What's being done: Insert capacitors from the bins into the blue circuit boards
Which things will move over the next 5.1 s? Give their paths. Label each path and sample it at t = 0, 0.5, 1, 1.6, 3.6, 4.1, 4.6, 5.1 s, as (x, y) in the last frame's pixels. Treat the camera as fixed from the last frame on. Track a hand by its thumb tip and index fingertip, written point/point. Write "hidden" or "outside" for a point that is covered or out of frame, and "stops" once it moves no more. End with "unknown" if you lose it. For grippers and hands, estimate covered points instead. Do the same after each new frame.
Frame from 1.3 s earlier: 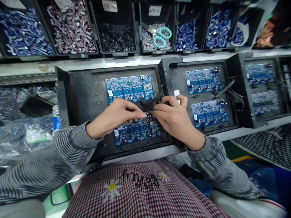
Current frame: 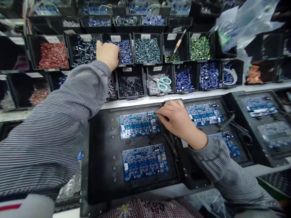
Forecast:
few light blue capacitors: hidden (125, 50) (149, 113) (147, 116) hidden hidden hidden hidden
left hand: (128, 60)/(124, 55) (132, 47)/(130, 51) (151, 116)/(148, 119) (148, 119)/(150, 113) unknown
right hand: (158, 114)/(156, 117) (154, 111)/(154, 115) (154, 111)/(152, 115) (151, 117)/(150, 118) (162, 144)/(158, 145) (162, 148)/(159, 147) (163, 148)/(158, 146) (159, 163)/(157, 161)

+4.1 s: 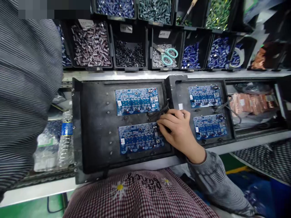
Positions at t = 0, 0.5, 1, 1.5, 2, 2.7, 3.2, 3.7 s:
few dark capacitors: hidden hidden (150, 130) (149, 131) (149, 133) (120, 127) (118, 133) (117, 132)
right hand: (160, 124)/(157, 124) (161, 124)/(156, 122) (157, 137)/(155, 135) (165, 129)/(162, 129) (163, 130)/(161, 130) (126, 153)/(122, 154) (123, 153)/(119, 153) (120, 150)/(113, 148)

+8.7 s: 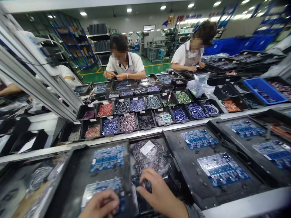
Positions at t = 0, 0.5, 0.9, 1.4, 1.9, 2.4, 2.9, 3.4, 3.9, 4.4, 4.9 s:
black tray with two blue circuit boards: (102, 176) (139, 171) stops
bunch of dark blue capacitors: hidden hidden hidden hidden hidden hidden hidden (113, 122) (114, 121) (131, 165) (137, 197)
right hand: (144, 186)/(143, 184) (153, 176)/(149, 174) (147, 166)/(148, 165) (136, 172)/(135, 176) (134, 174)/(134, 178) (133, 165)/(131, 163) (131, 141)/(131, 144) (133, 142)/(133, 146) (132, 145)/(133, 148) (161, 163)/(155, 146) (141, 203)/(135, 196)

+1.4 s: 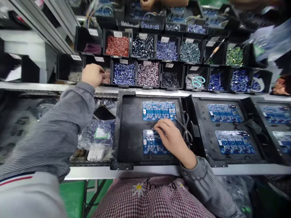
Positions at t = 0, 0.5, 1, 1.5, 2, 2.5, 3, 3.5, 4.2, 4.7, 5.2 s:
bunch of dark blue capacitors: hidden hidden hidden hidden (125, 67) (126, 66) (152, 122) (155, 148) (152, 148) (156, 150) (161, 147)
left hand: (104, 76)/(104, 73) (103, 70)/(103, 69) (144, 100)/(145, 98) (120, 75)/(118, 67) (132, 79)/(136, 70) (130, 64)/(131, 61) (153, 119)/(154, 121) (157, 148)/(155, 156) (152, 149)/(152, 151) (156, 149)/(158, 153) (161, 150)/(164, 151)
right hand: (157, 128)/(153, 131) (152, 129)/(149, 132) (156, 121)/(152, 120) (151, 96)/(151, 99) (151, 98)/(151, 103) (149, 101)/(149, 105) (181, 125)/(183, 107) (159, 153)/(154, 147) (158, 153)/(152, 150) (163, 155)/(160, 152) (170, 154)/(163, 152)

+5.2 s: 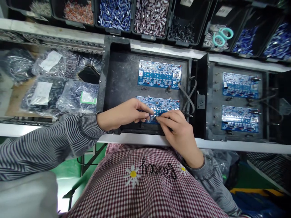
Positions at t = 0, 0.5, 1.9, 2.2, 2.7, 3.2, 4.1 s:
bunch of dark blue capacitors: (153, 114) (159, 112) (142, 82) (140, 83) (141, 84) (143, 80) (141, 81)
left hand: (152, 117)/(156, 119) (164, 111)/(163, 117) (142, 83)/(145, 84) (140, 82)/(146, 83) (140, 83)/(145, 84) (145, 80)/(147, 84) (141, 80)/(145, 83)
right hand: (162, 122)/(154, 120) (175, 122)/(172, 124) (150, 75)/(149, 81) (149, 76)/(149, 81) (153, 76)/(147, 77) (150, 77)/(142, 74) (148, 77)/(144, 80)

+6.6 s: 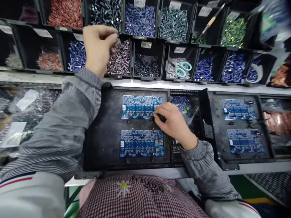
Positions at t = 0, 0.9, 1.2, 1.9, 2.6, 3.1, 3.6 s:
few small dark capacitors: hidden (159, 103) (157, 99) (156, 95) (158, 97) (155, 95) (155, 101)
right hand: (156, 115)/(153, 117) (162, 112)/(157, 111) (163, 100)/(159, 101) (161, 98)/(155, 97) (165, 99)/(160, 96) (165, 100)/(161, 101) (160, 108)/(160, 109)

